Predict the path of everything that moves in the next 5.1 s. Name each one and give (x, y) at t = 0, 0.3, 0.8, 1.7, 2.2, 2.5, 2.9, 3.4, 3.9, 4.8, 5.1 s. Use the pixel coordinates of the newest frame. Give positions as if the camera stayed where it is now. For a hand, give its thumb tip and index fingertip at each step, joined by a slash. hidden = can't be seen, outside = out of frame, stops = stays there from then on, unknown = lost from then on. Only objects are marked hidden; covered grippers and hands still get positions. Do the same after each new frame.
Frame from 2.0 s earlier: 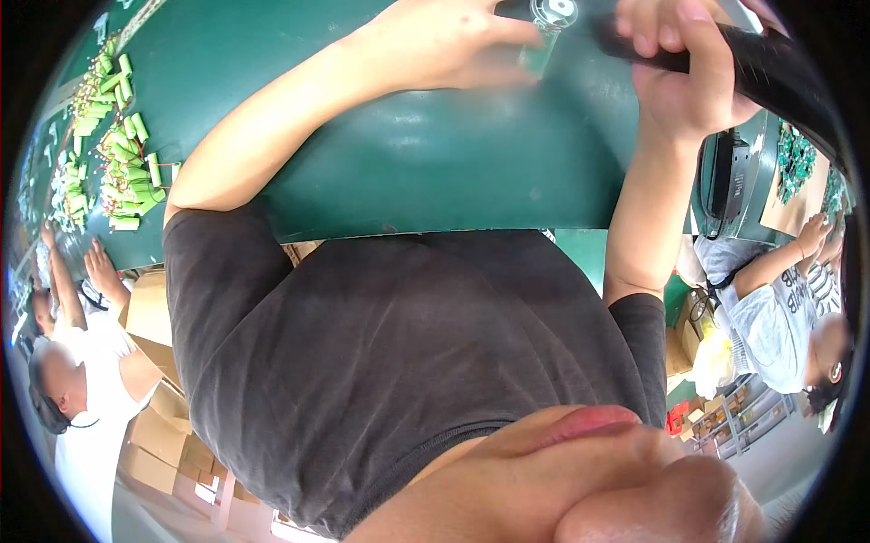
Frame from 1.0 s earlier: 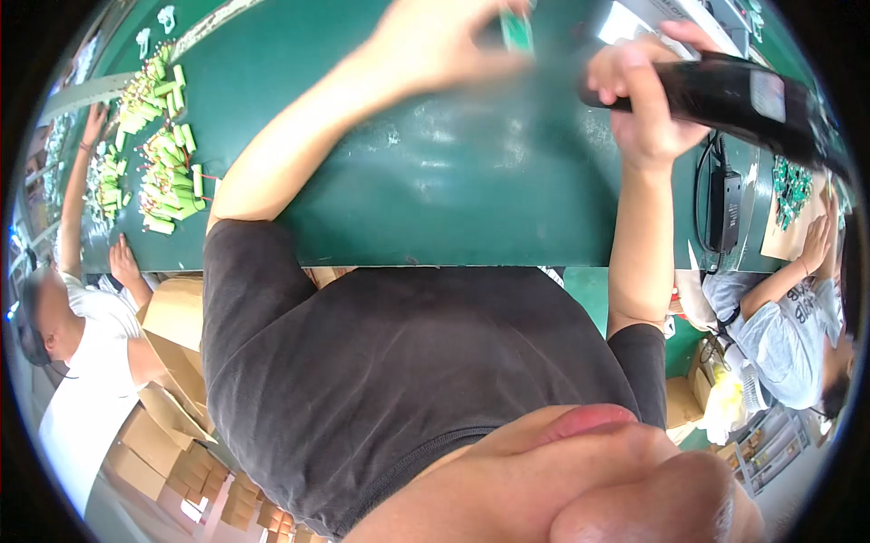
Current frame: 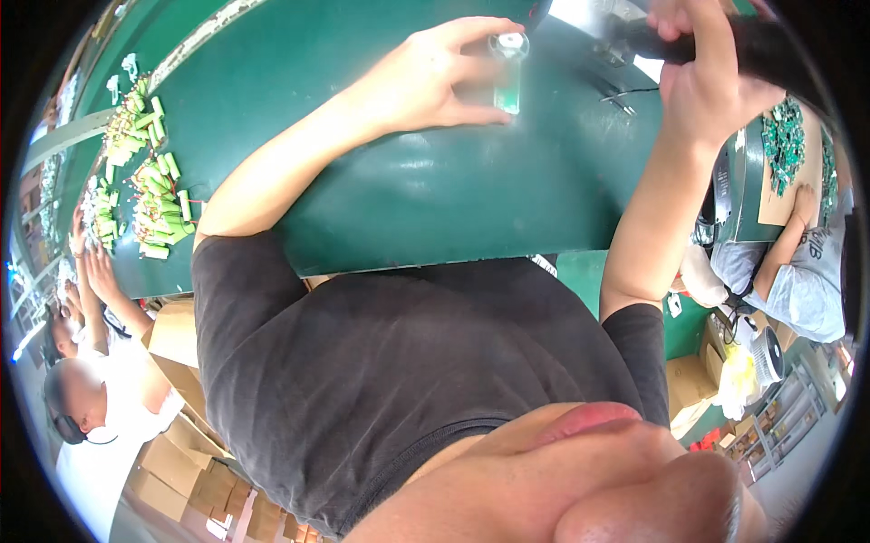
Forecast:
black electric screwdriver: (727, 48) (691, 56) (624, 46) (607, 18) (658, 41) (744, 69) (678, 58) (617, 51) (612, 55) (585, 45) (624, 29)
clear plastic housing with green circuit board: (508, 68) (513, 82) (510, 81) outside outside stops
clear plastic housing with green circuit board: hidden hidden hidden hidden hidden (514, 116) (466, 90) (464, 93) (459, 97) (496, 115) (498, 118)
left hand: (498, 112)/(506, 79) (505, 123)/(506, 93) (506, 128)/(509, 98) outside outside (472, 120)/(514, 105) (498, 117)/(500, 89) (501, 121)/(498, 95) (505, 120)/(500, 94) (510, 119)/(520, 84) (492, 117)/(489, 85)

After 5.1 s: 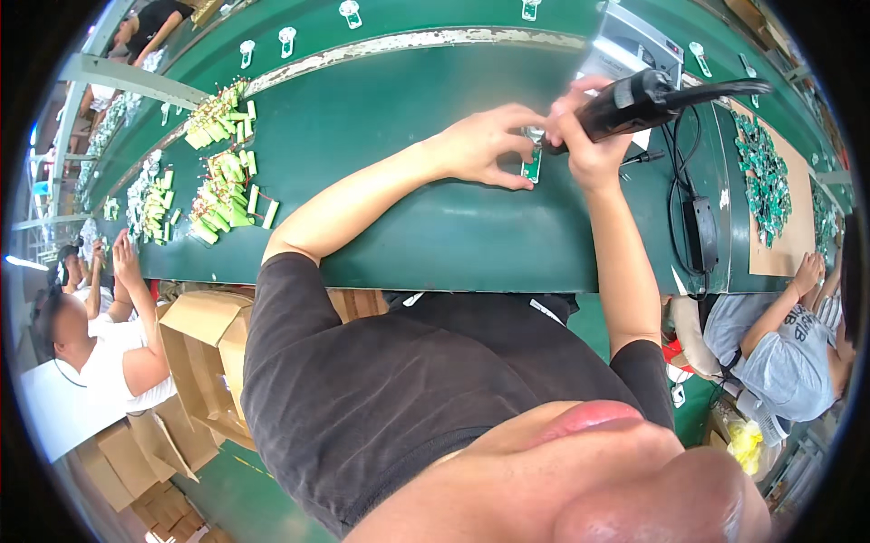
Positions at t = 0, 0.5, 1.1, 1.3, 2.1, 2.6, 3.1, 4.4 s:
black electric screwdriver: (614, 109) (574, 92) (585, 104) (619, 95) (668, 117) (620, 117) (632, 114) (700, 139)
clear plastic housing with green circuit board: (533, 153) (493, 62) outside outside hidden hidden hidden hidden
clear plastic housing with green circuit board: (530, 8) (530, 8) (517, 1) (548, 30) (541, 152) (541, 155) (541, 155) hidden
clear plastic housing with green circuit board: hidden hidden (587, 16) (587, 16) hidden hidden hidden (534, 120)
left hand: (523, 184)/(524, 159) (470, 9)/outside (514, 16)/outside (532, 50)/(533, 22) (535, 189)/(548, 166) (535, 191)/(549, 169) (532, 190)/(549, 168) (533, 159)/(528, 149)
right hand: (551, 107)/(570, 82) (517, 113)/(559, 72) (532, 111)/(571, 80) (553, 102)/(575, 79) (640, 82)/(661, 57) (584, 102)/(612, 73) (573, 110)/(601, 87) (672, 105)/(707, 71)

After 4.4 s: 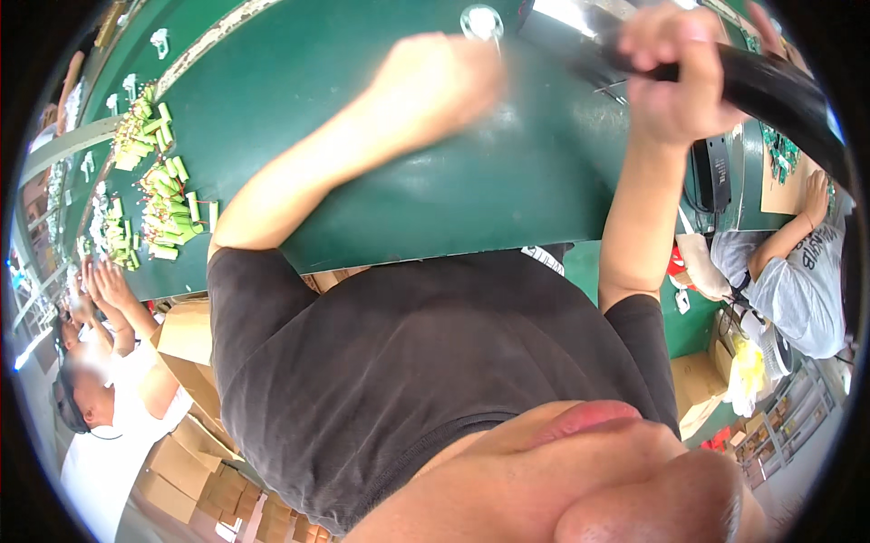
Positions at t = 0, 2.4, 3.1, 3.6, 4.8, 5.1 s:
black electric screwdriver: (734, 79) hidden (598, 41) (622, 45) (757, 88) (700, 19)
clear plastic housing with green circuit board: hidden hidden hidden hidden (471, 5) (500, 73)
left hand: (489, 80)/(481, 70) (507, 124)/(506, 93) (508, 124)/(505, 95) (510, 127)/(510, 96) outside (478, 75)/(505, 78)

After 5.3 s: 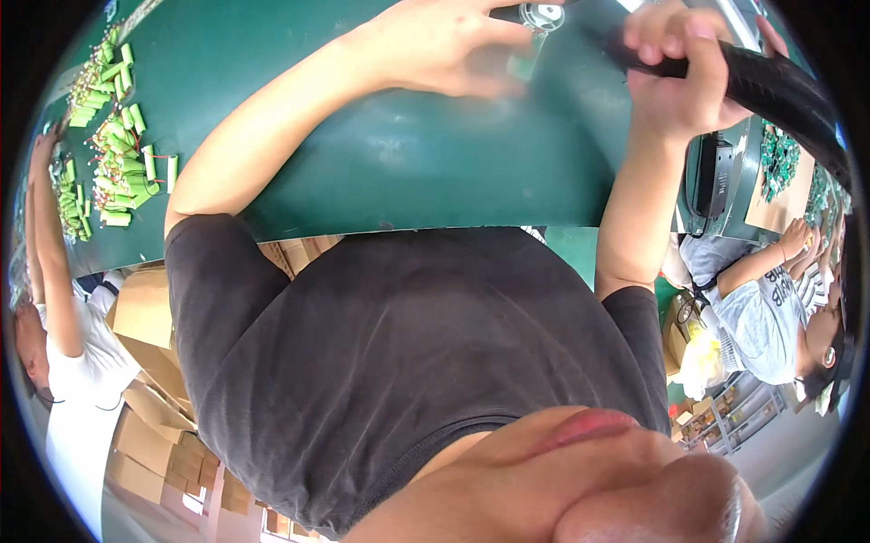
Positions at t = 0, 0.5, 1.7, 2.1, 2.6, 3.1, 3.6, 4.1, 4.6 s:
black electric screwdriver: (741, 77) (685, 43) (754, 94) (772, 64) (702, 46) (663, 31) (653, 30) outside outside
left hand: (505, 54)/(531, 53) (514, 75)/(526, 53) unknown

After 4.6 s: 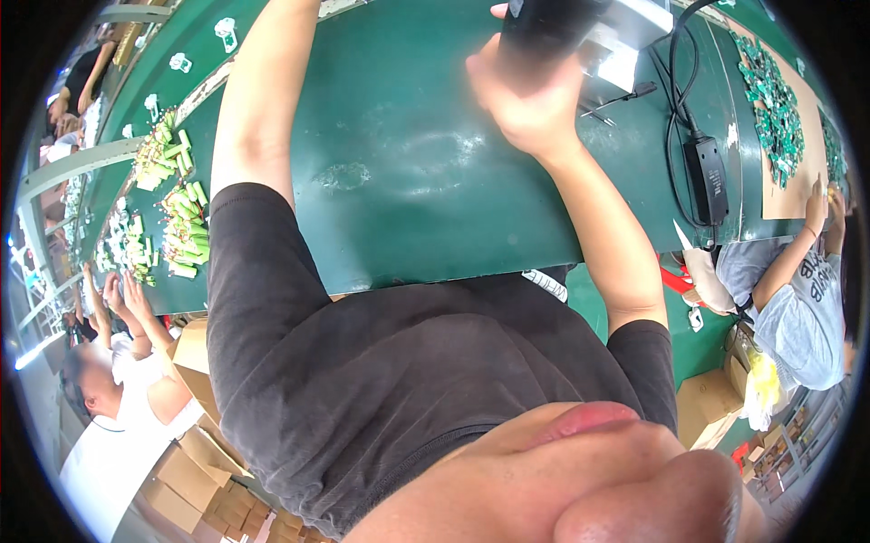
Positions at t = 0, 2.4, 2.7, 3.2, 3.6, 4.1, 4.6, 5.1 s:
black electric screwdriver: (546, 30) (638, 50) (572, 62) (555, 58) (548, 61) (614, 66) (529, 21) (662, 59)
clear plastic housing with green circuit board: hidden (493, 117) (493, 116) (493, 116) (492, 118) (483, 94) hidden hidden
left hand: outside (489, 155)/(491, 127) (491, 155)/(493, 132) (490, 158)/(491, 132) (491, 157)/(495, 133) (487, 122)/(486, 98) outside outside
right hand: (482, 59)/(492, 43) outside (535, 42)/outside (504, 42)/outside (492, 49)/outside (546, 54)/(577, 2) (465, 69)/(491, 25) (574, 41)/(620, 4)

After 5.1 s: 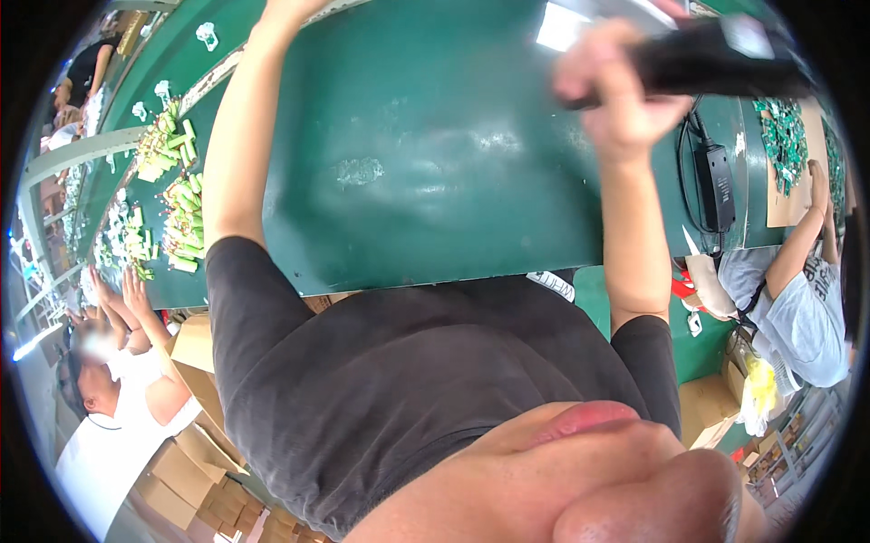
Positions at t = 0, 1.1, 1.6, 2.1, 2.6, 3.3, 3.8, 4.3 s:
black electric screwdriver: (680, 64) (592, 60) (575, 63) (673, 72) (731, 85) (632, 65) (586, 58) (586, 59)
left hand: outside (492, 150)/(502, 124) (493, 151)/(500, 132) (369, 3)/outside outside (502, 147)/(496, 124) stops
right hand: (594, 42)/(639, 7) (528, 38)/outside (513, 46)/outside (632, 27)/outside unknown

